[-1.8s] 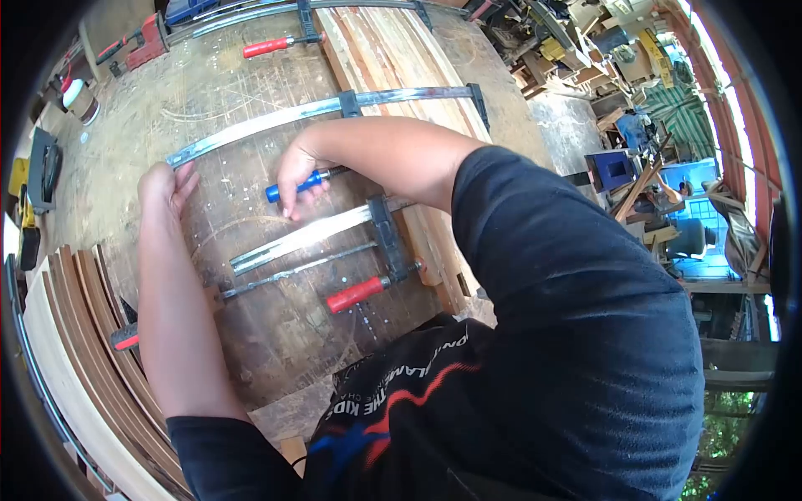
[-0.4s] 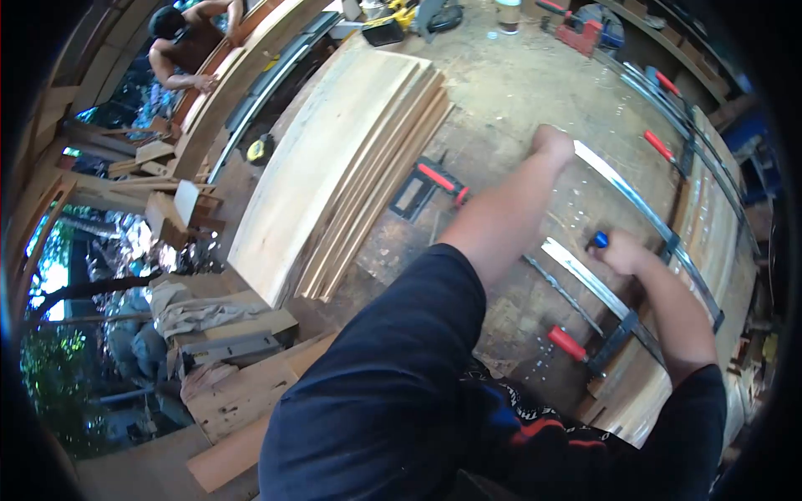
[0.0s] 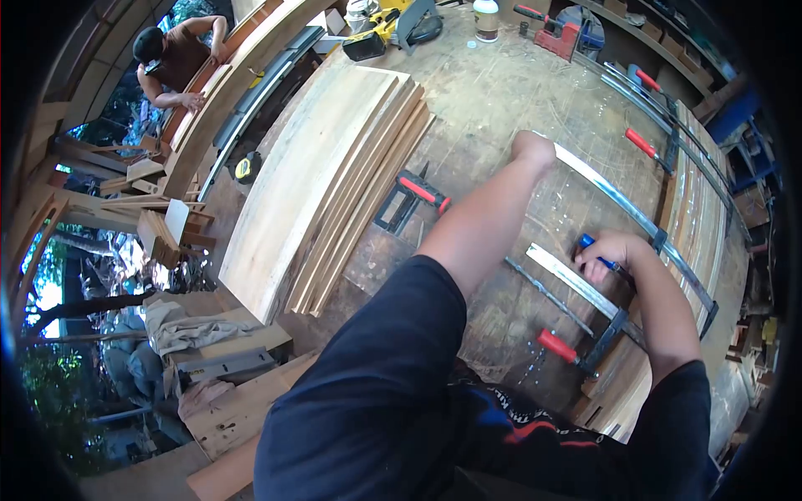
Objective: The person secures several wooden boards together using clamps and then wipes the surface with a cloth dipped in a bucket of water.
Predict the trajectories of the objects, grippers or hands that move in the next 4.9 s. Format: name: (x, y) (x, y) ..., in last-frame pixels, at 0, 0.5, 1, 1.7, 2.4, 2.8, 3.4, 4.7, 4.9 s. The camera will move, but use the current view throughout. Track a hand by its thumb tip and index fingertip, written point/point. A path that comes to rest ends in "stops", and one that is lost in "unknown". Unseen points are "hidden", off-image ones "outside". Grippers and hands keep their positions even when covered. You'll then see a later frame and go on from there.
blue-handled steel bar clamp: (642, 220) (648, 226) (649, 226) (648, 224) (643, 223) (641, 221) (647, 227) (623, 205) (633, 214)
right hand: (580, 261)/(584, 264) (587, 256)/(589, 254) (579, 251)/(585, 253) (581, 250)/(586, 250) (576, 251)/(582, 253) (572, 254)/(575, 260) (584, 248)/(588, 245) (568, 248)/(572, 258) (570, 247)/(579, 249)

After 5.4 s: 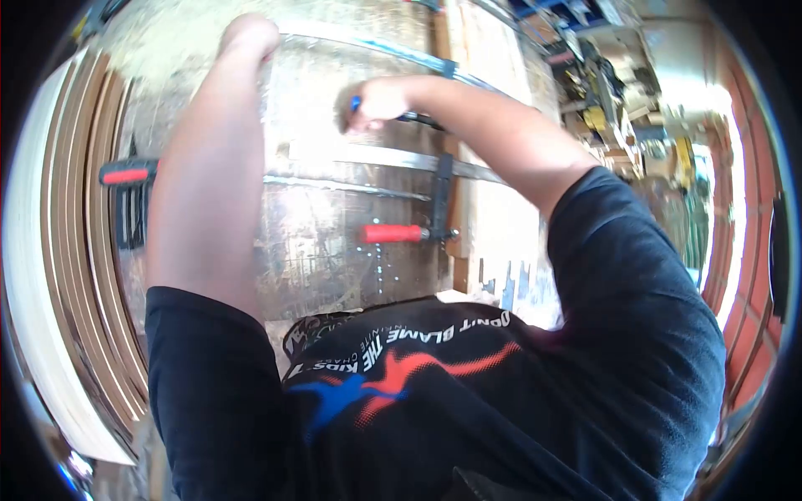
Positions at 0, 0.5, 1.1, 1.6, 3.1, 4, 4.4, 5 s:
blue-handled steel bar clamp: (424, 59) (425, 61) (426, 64) (426, 61) (419, 63) (445, 66) stops
left hand: (265, 39)/(262, 48) (277, 28)/(275, 38) (264, 31)/(260, 42) (277, 28)/(273, 43) (269, 23)/(245, 30) (486, 155)/(480, 138) (527, 219)/(520, 200) (529, 226)/(522, 204)
right hand: (350, 134)/(356, 133) (349, 124)/(360, 124) (357, 128)/(365, 130) (357, 123)/(372, 121) (383, 112)/(380, 95) (533, 256)/(525, 250) stops

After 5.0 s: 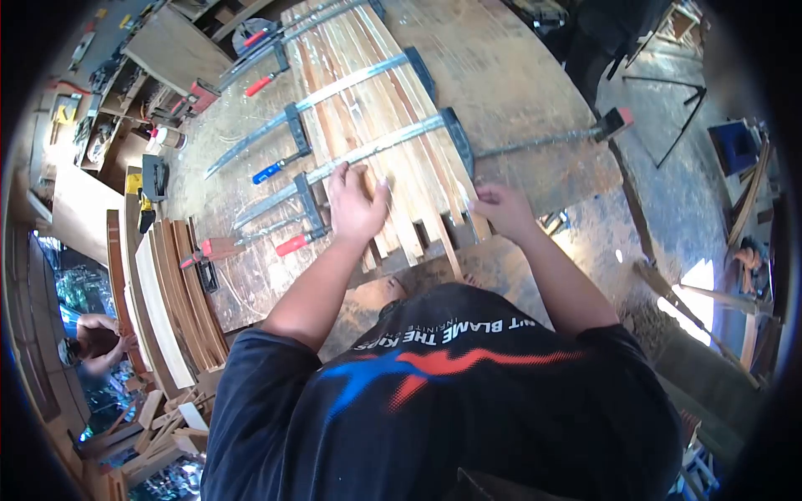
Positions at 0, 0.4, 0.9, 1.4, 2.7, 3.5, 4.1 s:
left hand: (385, 183)/(365, 169) (370, 183)/(356, 172) (380, 197)/(365, 182) (380, 184)/(363, 176) (713, 92)/(704, 85) (738, 125)/(722, 101) (698, 137)/(693, 114)
right hand: (471, 205)/(474, 196) (492, 229)/(485, 211) (517, 287)/(516, 291) (579, 375)/(576, 378) (729, 105)/(702, 85) (724, 93)/(697, 80) (719, 107)/(688, 106)

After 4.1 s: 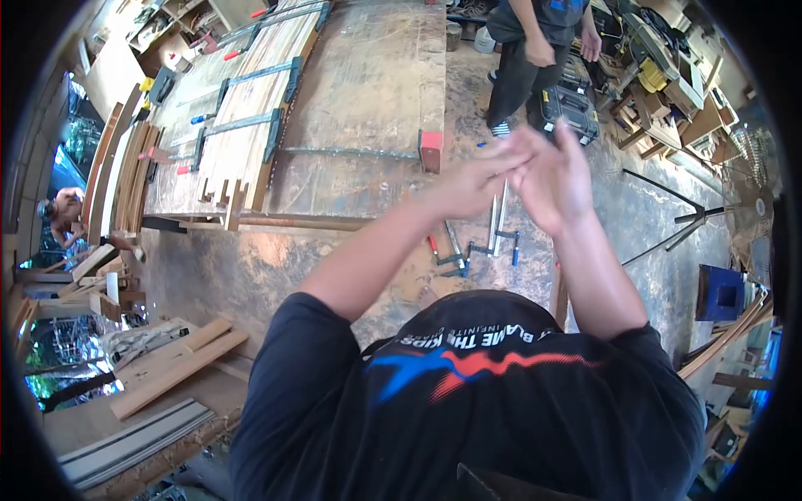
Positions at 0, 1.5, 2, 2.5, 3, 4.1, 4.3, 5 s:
blue-handled steel bar clamp with blue jaw pads: (494, 215) (494, 210) (540, 168) (586, 23) outside outside outside outside
left hand: (510, 173)/(520, 143) (468, 217)/(457, 215) (483, 206)/(470, 200) (511, 151)/(502, 151) (517, 14)/(489, 3) outside outside outside
right hand: (563, 126)/(518, 131) (488, 222)/(492, 221) (543, 186)/(542, 198) (596, 69)/(595, 79) outside outside outside outside

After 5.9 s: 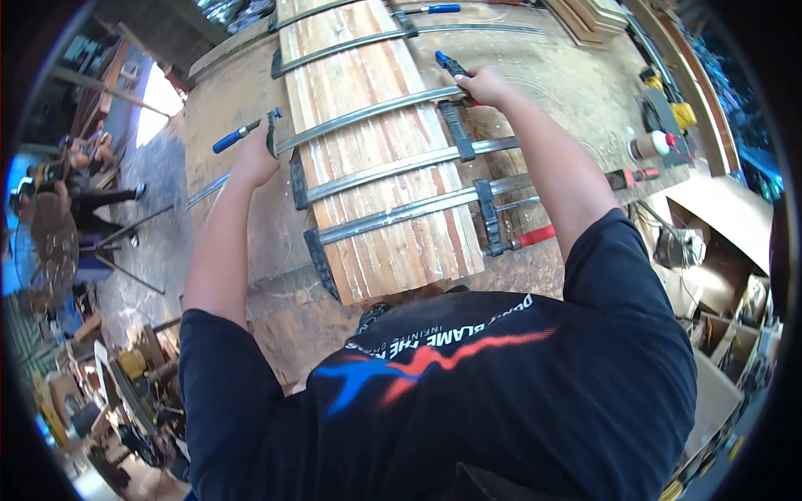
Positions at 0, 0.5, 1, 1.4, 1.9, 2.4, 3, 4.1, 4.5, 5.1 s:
blue-handled steel bar clamp with blue jaw pads: (328, 127) (328, 132) (332, 130) (322, 133) (318, 134) (317, 137) (320, 140) (318, 142) stops
left hand: (271, 157)/(263, 114) (286, 137)/(273, 116) (284, 128)/(283, 123) (286, 127)/(283, 122) (285, 127)/(280, 121) (254, 119)/(252, 108) (265, 131)/(254, 134) (260, 132)/(251, 132) (261, 135)/(246, 140) (264, 134)/(245, 140)
right hand: (454, 78)/(465, 87) (430, 85)/(439, 89) (429, 93)/(440, 89) (429, 94)/(440, 94) (422, 80)/(437, 89) (424, 64)/(431, 77) stops

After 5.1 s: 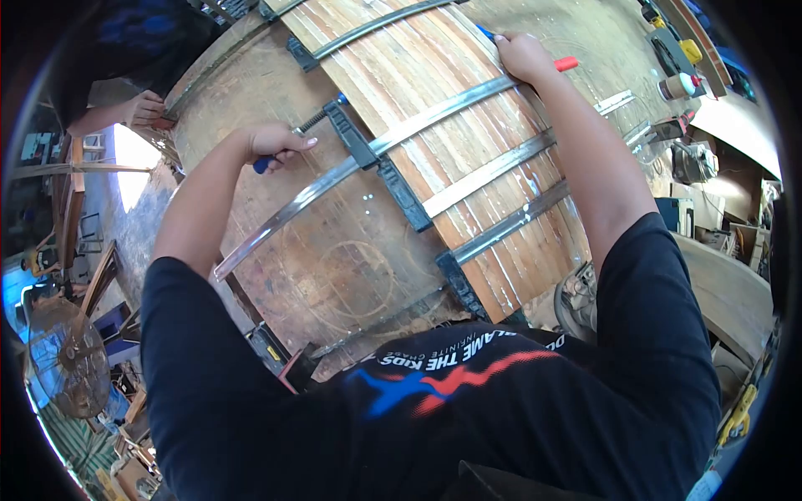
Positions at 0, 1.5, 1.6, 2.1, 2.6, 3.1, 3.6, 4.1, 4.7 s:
blue-handled steel bar clamp with blue jaw pads: (388, 140) (353, 166) (338, 174) (332, 183) (353, 168) (350, 172) (360, 168) (355, 169) (352, 173)
left hand: (313, 144)/(288, 159) (228, 280)/(219, 263) (238, 274)/(229, 256) (254, 254)/(245, 234) (255, 253)/(245, 235) (252, 202)/(235, 170) (289, 164)/(284, 159) (291, 176)/(292, 163) (281, 160)/(279, 156)
right hand: (497, 36)/(500, 39) (280, 148)/(270, 120) (257, 177)/(258, 155) (275, 171)/(280, 162) (286, 169)/(296, 162) (289, 161)/(295, 154) (298, 154)/(302, 146) (294, 165)/(303, 160) (288, 159)/(290, 147)

